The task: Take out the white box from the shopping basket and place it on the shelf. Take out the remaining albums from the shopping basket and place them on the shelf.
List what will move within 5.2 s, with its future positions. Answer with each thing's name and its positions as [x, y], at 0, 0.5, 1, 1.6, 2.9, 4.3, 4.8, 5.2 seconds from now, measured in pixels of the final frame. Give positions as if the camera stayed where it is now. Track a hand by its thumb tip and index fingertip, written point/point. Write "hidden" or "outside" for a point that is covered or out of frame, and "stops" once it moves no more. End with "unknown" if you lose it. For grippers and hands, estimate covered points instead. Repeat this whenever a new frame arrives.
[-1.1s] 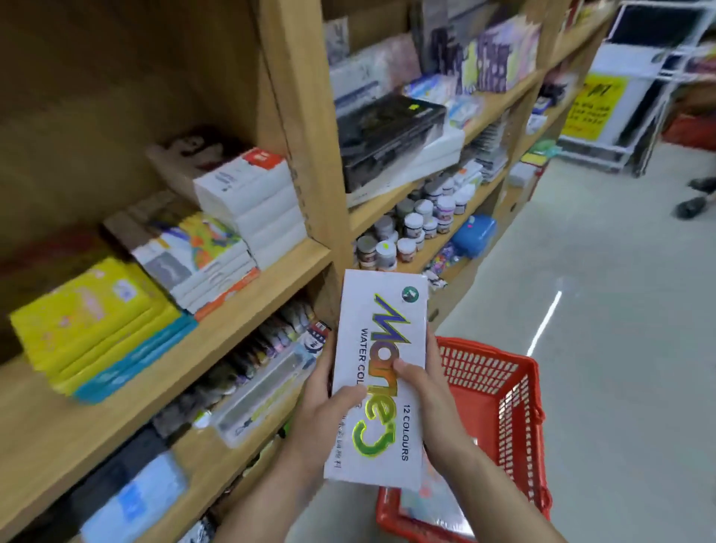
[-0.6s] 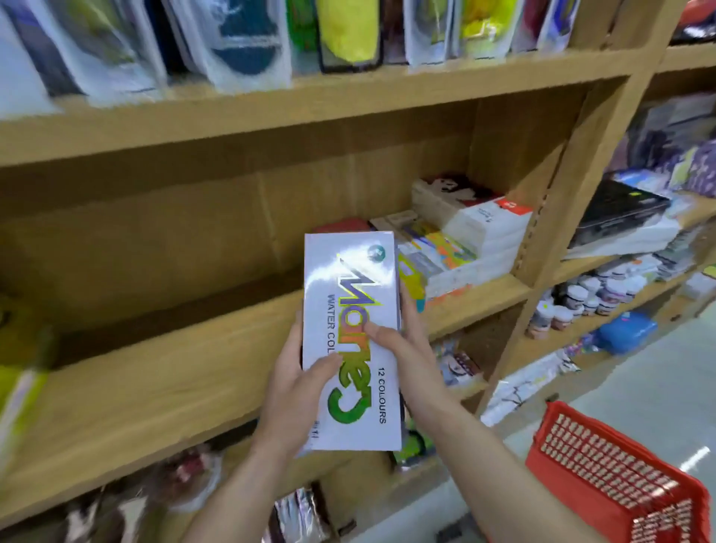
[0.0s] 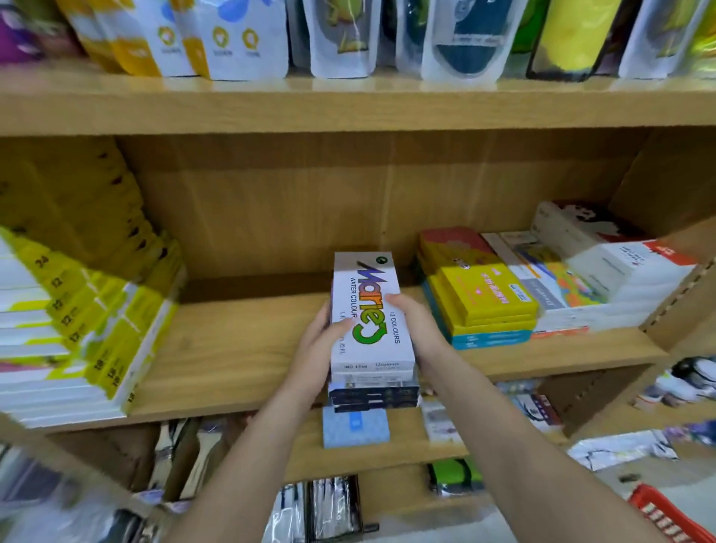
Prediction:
stack of paint boxes with white Marie's box on top: [370, 325] [378, 308] [408, 284] stops
colorful shrink-wrapped album: outside outside outside outside outside [715, 505] [367, 442] [262, 389]
left hand: [353, 325]/[355, 301] [375, 394]/[356, 331] [409, 354]/[377, 286] [475, 486]/[468, 453] outside [672, 474]/[622, 440] [295, 463]/[261, 419] [196, 430]/[179, 418]
right hand: [383, 300]/[370, 307] [387, 373]/[408, 323] [435, 373]/[454, 347] [548, 492]/[563, 475] outside outside [463, 413]/[444, 408] [286, 343]/[311, 301]

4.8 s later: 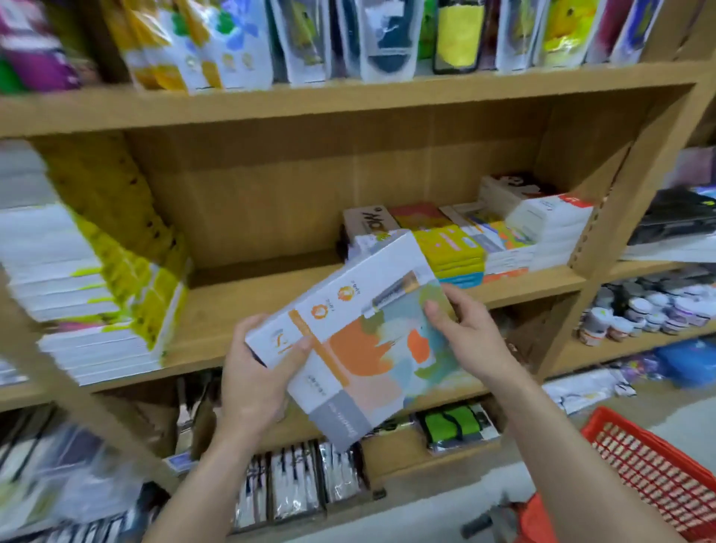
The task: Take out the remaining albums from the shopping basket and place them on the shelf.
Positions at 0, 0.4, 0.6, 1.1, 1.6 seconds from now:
colorful shrink-wrapped album: [360, 336] [254, 332] [259, 305] [272, 284] [273, 277]
left hand: [311, 343]/[284, 319] [228, 362]/[213, 355] [234, 331]/[223, 326] [265, 329]/[250, 301] [255, 318]/[239, 296]
right hand: [423, 301]/[410, 298] [292, 288]/[308, 258] [297, 333]/[307, 310] [283, 321]/[305, 285] [290, 310]/[307, 282]

